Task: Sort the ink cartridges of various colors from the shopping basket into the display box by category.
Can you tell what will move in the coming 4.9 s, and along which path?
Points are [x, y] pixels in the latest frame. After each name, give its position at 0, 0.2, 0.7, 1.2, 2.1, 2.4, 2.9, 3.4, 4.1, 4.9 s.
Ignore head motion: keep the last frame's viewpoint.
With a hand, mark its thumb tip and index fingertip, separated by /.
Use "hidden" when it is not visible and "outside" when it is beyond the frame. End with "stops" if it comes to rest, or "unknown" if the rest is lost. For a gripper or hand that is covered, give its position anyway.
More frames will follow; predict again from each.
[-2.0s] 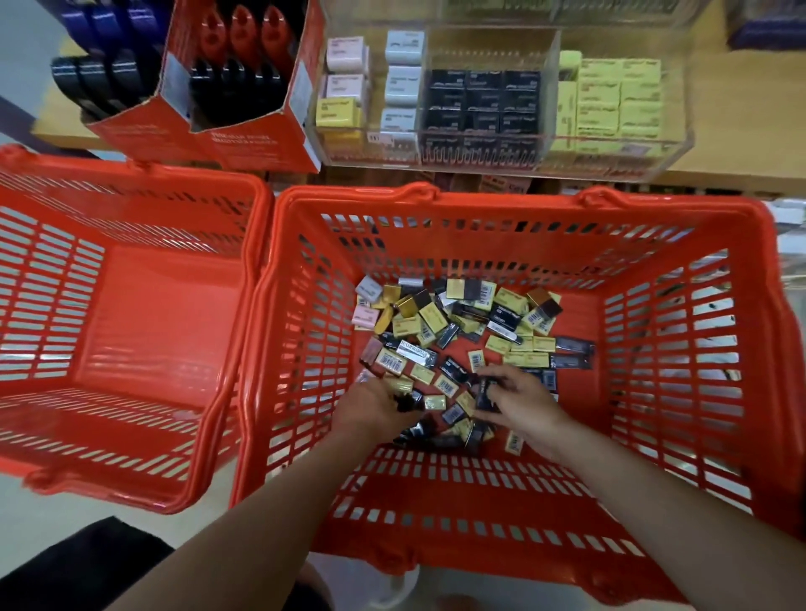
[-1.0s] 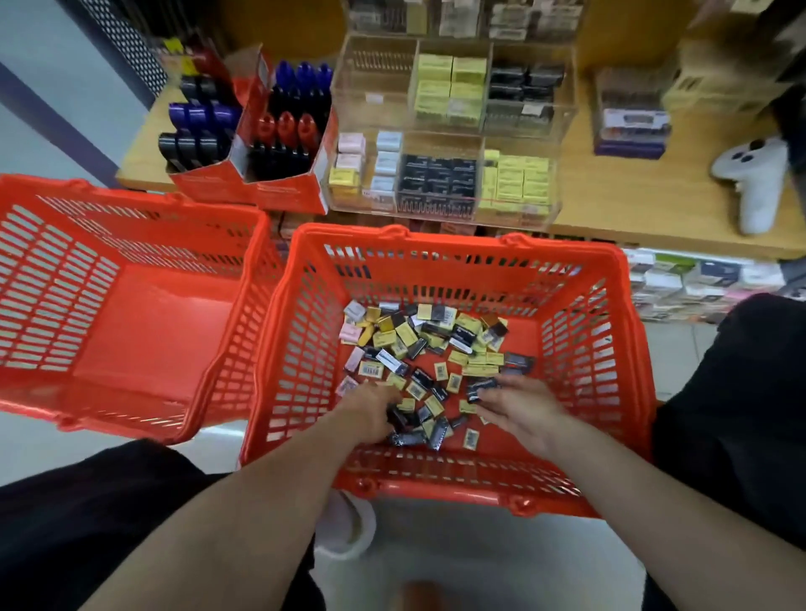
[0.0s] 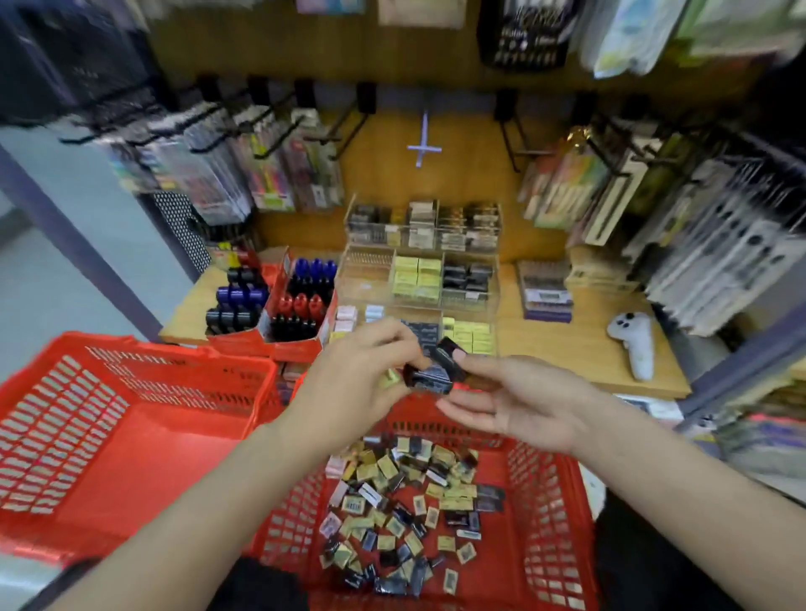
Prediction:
small black box: [447, 357] [474, 311] [490, 291] [494, 280] [492, 288] [481, 309] [509, 277] [480, 275] [478, 279] hidden
small black box: [428, 379] [446, 336] [458, 311] [464, 300] [448, 323] [455, 331] [434, 278] [448, 281] [446, 282] [486, 278]
small yellow box: [392, 375] [401, 363] [426, 330] [410, 319] hidden hidden [412, 292] hidden hidden [427, 262]
left hand: [408, 389]/[421, 368] [413, 337]/[433, 324] [451, 283]/[468, 305] [451, 305]/[460, 272] [447, 302]/[455, 292] [458, 308]/[456, 311] [436, 275]/[432, 279] [447, 277]/[443, 275] [446, 279]/[443, 275] [438, 248]/[436, 252]
right hand: [443, 364]/[434, 363] [462, 321]/[464, 312] [471, 307]/[482, 283] [498, 280]/[483, 274] [491, 285]/[485, 289] [469, 315]/[470, 308] [500, 270]/[518, 267] [467, 277]/[478, 267] [475, 280]/[482, 261] [487, 280]/[491, 263]

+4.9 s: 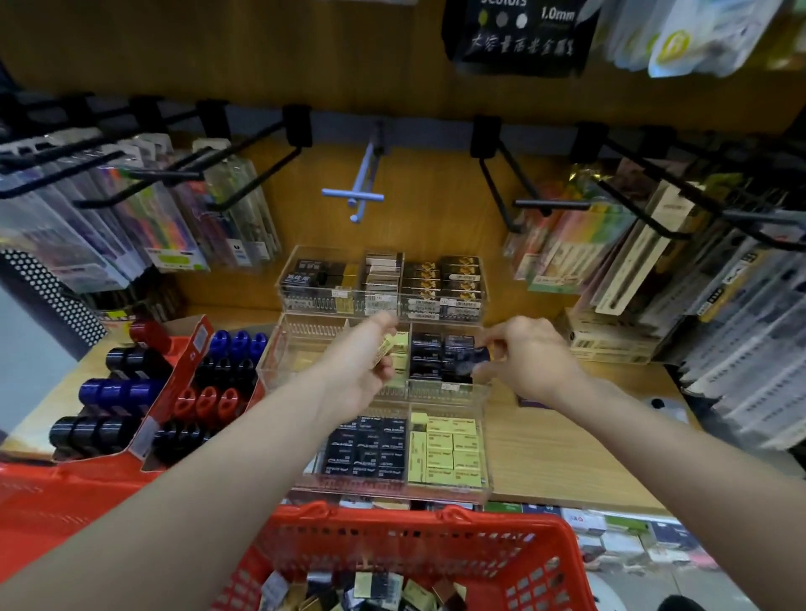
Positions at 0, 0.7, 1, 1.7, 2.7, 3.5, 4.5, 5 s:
small black box: [470, 362] [453, 348] [456, 344] hidden hidden hidden hidden hidden
small yellow box: [387, 344] [357, 337] [378, 347] [376, 352] hidden hidden hidden hidden
left hand: [401, 325]/[399, 329] [367, 352]/[363, 326] [381, 359]/[380, 332] [371, 361]/[379, 337] outside outside/[406, 610] outside outside/[422, 603]
right hand: [471, 366]/[475, 339] [461, 333]/[459, 335] [483, 352]/[462, 345] [461, 364]/[448, 336] outside outside outside outside

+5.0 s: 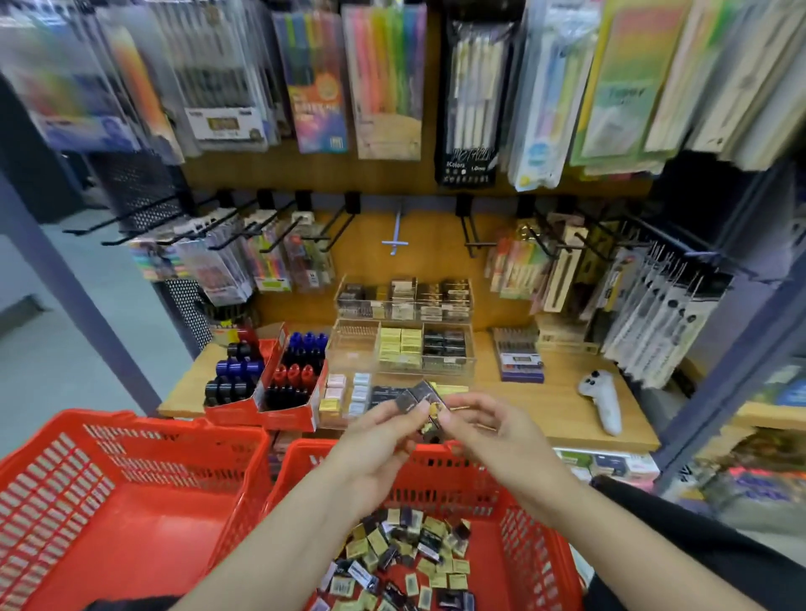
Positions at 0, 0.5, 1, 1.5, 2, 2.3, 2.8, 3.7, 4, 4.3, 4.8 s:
black and gold patterned boxes: [426, 408] [440, 342] [446, 296] [451, 299] [450, 302] hidden hidden hidden hidden hidden hidden
small black box: hidden hidden hidden hidden hidden hidden hidden [377, 532] [359, 540] [354, 554] [352, 524]
left hand: [432, 408]/[428, 407] [433, 334]/[429, 333] [431, 293]/[430, 294] [436, 321]/[442, 294] [442, 321]/[443, 289] [409, 374]/[419, 371] [361, 584]/[372, 563] [381, 538]/[379, 520] [373, 534]/[376, 537] [366, 551]/[360, 540] [362, 552]/[352, 544]
right hand: [436, 413]/[439, 404] [441, 341]/[438, 344] [449, 293]/[452, 285] [462, 296]/[464, 279] [452, 314]/[458, 289] [450, 375]/[445, 377] [466, 572]/[465, 566] [445, 539]/[443, 525] [408, 533]/[400, 518] [392, 552]/[398, 526] [403, 563]/[397, 535]

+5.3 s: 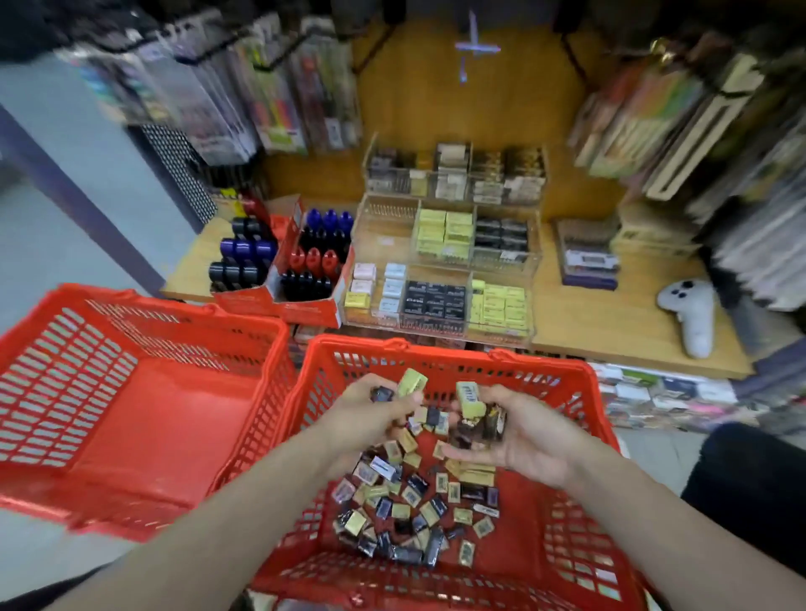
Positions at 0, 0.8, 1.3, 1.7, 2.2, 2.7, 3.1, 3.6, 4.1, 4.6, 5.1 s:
small yellow box: [411, 383] [449, 274] [431, 262] [429, 211] [435, 218] [434, 224] [431, 224] [431, 224] [431, 224] hidden hidden
small yellow box: [470, 399] [510, 262] [517, 277] [488, 224] [480, 223] [470, 229] [451, 229] [435, 232] [459, 217] hidden hidden
black and gold patterned box: [469, 431] hidden hidden hidden hidden hidden hidden hidden [485, 218] [488, 245] [457, 278]
black and gold patterned box: [495, 423] [567, 261] [558, 277] [520, 220] [507, 228] [497, 233] [470, 229] [462, 226] [519, 221] [536, 227] [567, 243]
small black box: [382, 394] [405, 280] [395, 272] [409, 208] [407, 208] [405, 208] [403, 208] [411, 210] [422, 213] [439, 218] [404, 263]
left hand: [421, 397]/[403, 393] [445, 291]/[438, 263] [427, 267]/[424, 252] [436, 210]/[425, 201] [444, 224]/[432, 214] [434, 230]/[427, 215] [415, 213]/[419, 197] [400, 237]/[427, 224] [423, 250]/[432, 238] [492, 204]/[488, 216] [450, 241]/[450, 248]
right hand: [465, 395]/[450, 394] [496, 280]/[503, 243] [503, 274]/[506, 264] [483, 222]/[490, 214] [477, 227]/[479, 216] [468, 232]/[469, 220] [449, 237]/[445, 215] [452, 227]/[434, 219] [478, 237]/[472, 222] [482, 255]/[465, 244] [545, 237]/[529, 273]

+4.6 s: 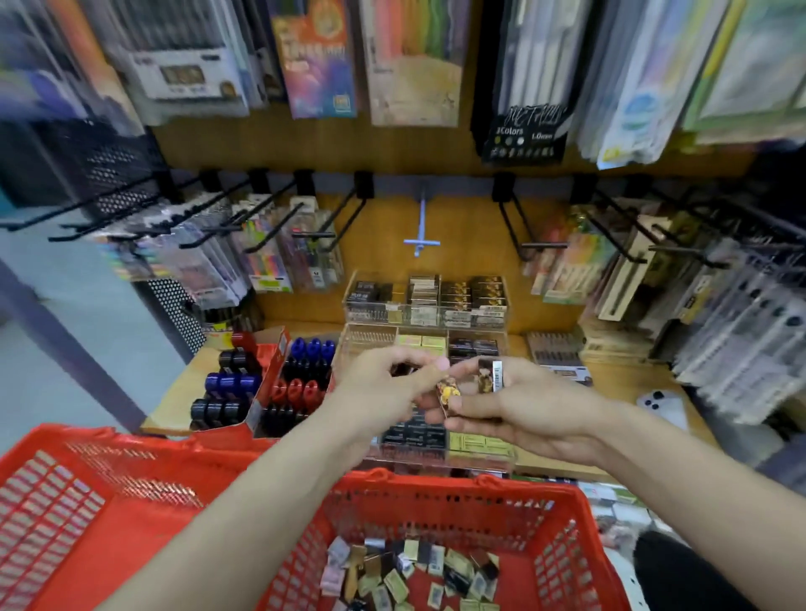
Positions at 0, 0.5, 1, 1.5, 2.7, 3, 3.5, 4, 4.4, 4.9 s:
black and gold patterned box: [448, 393] [419, 433] [471, 427] [483, 416] [463, 280] [457, 291] [459, 288] hidden hidden hidden
black and gold patterned box: [490, 375] [517, 393] [472, 393] [479, 390] [461, 272] [455, 284] [459, 281] hidden hidden hidden
small black box: [402, 369] [369, 418] [394, 414] [419, 411] [407, 315] [405, 302] [410, 293] [438, 284] [480, 327] [468, 358]
left hand: [447, 357]/[447, 364] [409, 399]/[411, 402] [450, 395]/[451, 393] [464, 387]/[466, 386] [432, 292]/[426, 291] [411, 309]/[415, 282] [427, 296]/[411, 277] [449, 311]/[440, 275] [419, 352]/[418, 298] [433, 383]/[439, 357]
right hand: [443, 404]/[429, 391] [497, 387]/[487, 421] [475, 391]/[473, 391] [475, 397]/[480, 388] [457, 284]/[465, 269] [454, 295]/[457, 279] [442, 302]/[450, 287] [428, 292]/[433, 283] [474, 333]/[480, 322] [471, 354]/[470, 342]

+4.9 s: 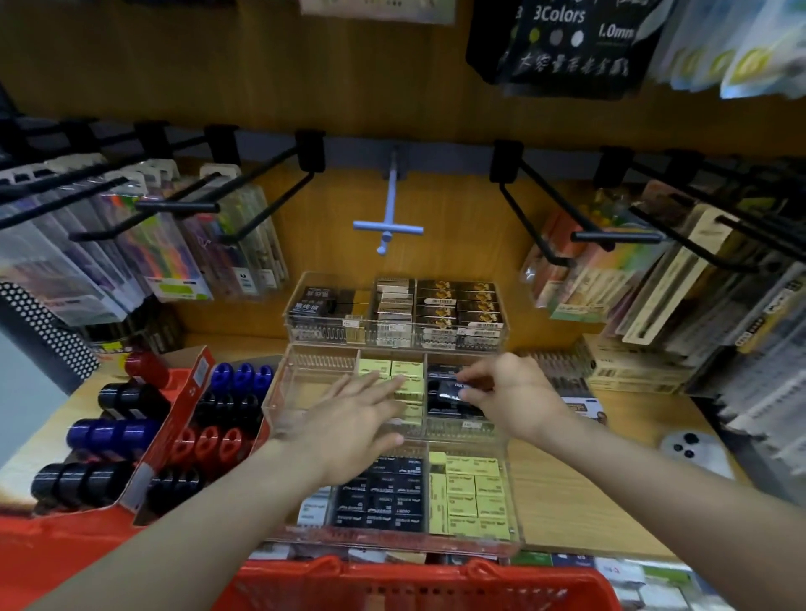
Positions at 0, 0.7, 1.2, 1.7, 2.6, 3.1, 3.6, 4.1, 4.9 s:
small black box: [453, 392] [446, 368] [443, 375] [443, 375] hidden hidden hidden hidden hidden
left hand: [407, 430]/[415, 392] [407, 440]/[412, 396] outside outside outside outside outside outside outside
right hand: [459, 389]/[456, 370] [455, 368]/[451, 350] outside outside outside outside outside outside outside

